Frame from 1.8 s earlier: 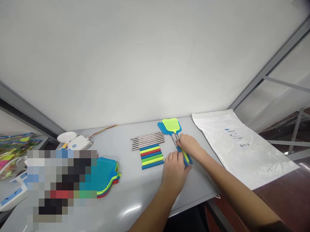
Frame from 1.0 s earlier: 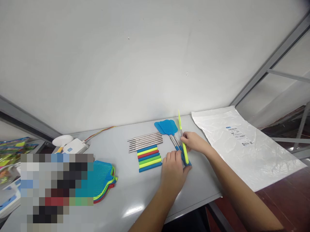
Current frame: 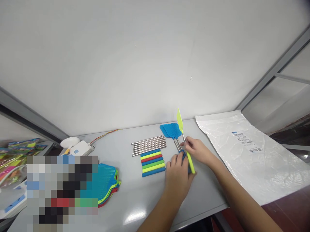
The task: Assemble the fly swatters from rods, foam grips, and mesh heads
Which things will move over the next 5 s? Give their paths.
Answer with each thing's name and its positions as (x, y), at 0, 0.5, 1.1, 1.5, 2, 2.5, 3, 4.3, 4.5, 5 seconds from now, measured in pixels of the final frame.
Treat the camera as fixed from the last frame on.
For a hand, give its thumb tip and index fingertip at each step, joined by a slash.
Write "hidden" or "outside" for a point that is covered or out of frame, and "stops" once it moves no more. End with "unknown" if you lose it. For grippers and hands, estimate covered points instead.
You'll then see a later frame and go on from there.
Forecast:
lime green fly swatter: (184, 139) (184, 139) (186, 136) (182, 141) (182, 143) (180, 143) (178, 143) (176, 148) stops
telescopic metal rod: (149, 151) (149, 151) (149, 151) (149, 151) (149, 151) (149, 151) (149, 151) (148, 142) (167, 162) (155, 178)
blue foam grip: (154, 172) (154, 172) (154, 172) (154, 172) (154, 172) (154, 172) (154, 172) (156, 176) (154, 180) (145, 187)
left hand: (194, 172)/(189, 158) (195, 173)/(190, 158) (193, 177)/(185, 154) (191, 176)/(186, 157) (190, 175)/(187, 159) (190, 175)/(186, 160) (189, 177)/(185, 162) (142, 186)/(144, 182) (144, 190)/(145, 186) (148, 186)/(147, 182)
right hand: (186, 145)/(187, 148) (186, 145)/(187, 148) (185, 140)/(187, 143) (184, 145)/(186, 147) (183, 144)/(185, 144) (181, 143)/(183, 145) (178, 142)/(182, 145) (146, 137)/(149, 135) (171, 147)/(169, 157) (179, 147)/(169, 179)

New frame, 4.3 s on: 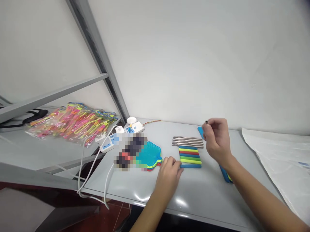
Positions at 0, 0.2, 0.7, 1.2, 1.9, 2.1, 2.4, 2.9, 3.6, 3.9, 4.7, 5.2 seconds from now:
telescopic metal rod: (206, 131) (224, 150) (217, 157) (203, 156) (189, 161) (187, 162) (184, 166) (185, 166) (186, 166) (186, 166) (184, 168) (147, 165)
blue foam grip: (191, 166) (190, 167) (182, 170) (181, 174) (181, 178) (181, 178) hidden hidden hidden hidden (177, 179) (146, 184)
left hand: (180, 168)/(182, 165) (184, 170)/(186, 168) (189, 168)/(188, 165) (188, 168)/(189, 171) (187, 169)/(191, 167) (189, 172)/(193, 169) (188, 170)/(193, 165) (188, 170)/(193, 164) (187, 170)/(192, 163) (188, 172)/(194, 165) (175, 188)/(172, 195) (142, 167)/(151, 177)
right hand: (206, 126)/(207, 125) (234, 139)/(228, 147) (252, 138)/(233, 161) (217, 137)/(214, 159) (192, 147)/(194, 166) (186, 153)/(192, 169) (177, 153)/(186, 168) (178, 154)/(184, 169) (179, 157)/(184, 171) (183, 154)/(187, 170) (192, 141)/(193, 159) (154, 151)/(148, 151)

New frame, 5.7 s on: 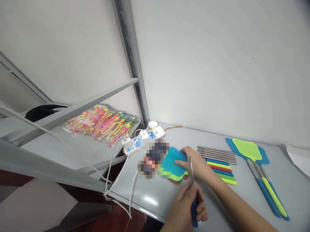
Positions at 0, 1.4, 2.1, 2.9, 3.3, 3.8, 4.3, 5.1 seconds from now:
telescopic metal rod: (192, 184) (227, 184) (234, 192) (237, 193) (237, 194) (234, 192) (234, 195) (234, 195)
blue foam grip: (194, 208) (222, 200) (230, 212) (231, 213) (231, 214) (228, 212) (226, 218) (223, 212)
blue mesh swatter head: (174, 161) (250, 147) (256, 149) (260, 149) (263, 149) (255, 149) (260, 150) (273, 153)
left hand: (193, 182)/(199, 196) (230, 185)/(232, 201) (234, 191)/(241, 214) (237, 194)/(247, 216) (237, 195)/(248, 217) (233, 193)/(244, 216) (229, 190)/(245, 220) (235, 194)/(242, 216)
right hand: (176, 160)/(179, 154) (268, 150)/(255, 144) (272, 153)/(260, 148) (279, 154)/(265, 149) (280, 155)/(269, 150) (272, 153)/(261, 150) (278, 156)/(267, 150) (295, 164)/(279, 158)

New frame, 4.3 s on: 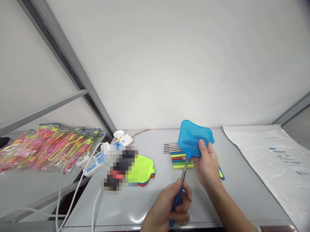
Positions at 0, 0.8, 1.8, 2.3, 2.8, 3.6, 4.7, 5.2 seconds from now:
telescopic metal rod: (182, 181) (180, 181) (181, 184) (185, 187) (185, 184) (181, 187) (182, 175) (190, 173)
blue foam grip: (176, 204) (173, 199) (173, 202) (176, 208) (176, 205) (175, 212) (173, 201) (176, 198)
blue mesh swatter head: (194, 139) (199, 139) (200, 139) (201, 142) (202, 142) (190, 142) (195, 135) (217, 125)
left hand: (180, 178)/(189, 198) (180, 180)/(187, 196) (184, 186)/(186, 199) (185, 188)/(192, 204) (185, 185)/(192, 196) (180, 183)/(184, 200) (182, 174)/(187, 190) (184, 180)/(183, 203)
right hand: (201, 140)/(197, 137) (207, 144)/(202, 142) (207, 143)/(203, 139) (210, 145)/(205, 140) (210, 146)/(205, 142) (194, 145)/(190, 143) (194, 149)/(188, 149) (207, 141)/(203, 143)

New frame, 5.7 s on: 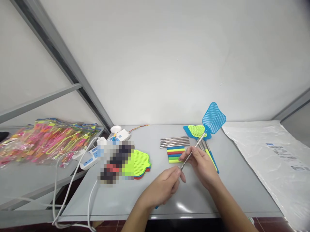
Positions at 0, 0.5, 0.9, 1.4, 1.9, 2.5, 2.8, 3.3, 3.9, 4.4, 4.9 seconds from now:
telescopic metal rod: (185, 162) (202, 159) (209, 151) (205, 149) (219, 143) (228, 141) (229, 144) (230, 143) (226, 151) (198, 158) (184, 160)
blue foam grip: (167, 189) (166, 194) (159, 190) (154, 188) (151, 185) (150, 186) (147, 188) (164, 188) (149, 188) (127, 191) (124, 186)
blue mesh swatter head: (214, 118) (258, 108) (278, 99) (279, 95) outside hidden hidden hidden hidden (287, 120) (263, 125)
left hand: (180, 168)/(184, 182) (179, 182)/(175, 199) (174, 180)/(168, 197) (167, 179)/(164, 194) (164, 177)/(162, 190) (159, 179)/(160, 191) (160, 181)/(160, 193) (173, 180)/(176, 192) (163, 178)/(164, 192) (139, 184)/(139, 192) (140, 180)/(138, 191)
right hand: (192, 148)/(187, 154) (236, 123)/(230, 128) (225, 132)/(220, 139) (215, 138)/(207, 143) (231, 130)/(219, 130) (221, 139)/(217, 140) (239, 132)/(233, 135) (228, 145)/(219, 155) (222, 140)/(220, 159) (229, 132)/(233, 148) (241, 128)/(238, 140)

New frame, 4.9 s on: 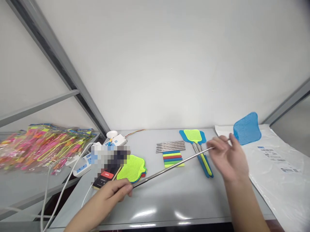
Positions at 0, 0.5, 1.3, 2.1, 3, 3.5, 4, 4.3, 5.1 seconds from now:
telescopic metal rod: (178, 164) (162, 174) (155, 182) (188, 160) (213, 149) (212, 151) (211, 151) (211, 152) (207, 157)
blue foam grip: (119, 192) (129, 192) (140, 193) hidden (213, 163) (215, 166) (214, 165) (214, 166) (212, 169)
blue mesh swatter head: (247, 129) (216, 142) (193, 156) (200, 129) (212, 134) (210, 135) (208, 136) (207, 136) (202, 140)
left hand: (135, 185)/(132, 198) (144, 183)/(144, 195) (152, 181)/(151, 195) unknown
right hand: (230, 132)/(228, 143) (197, 148)/(186, 153) unknown

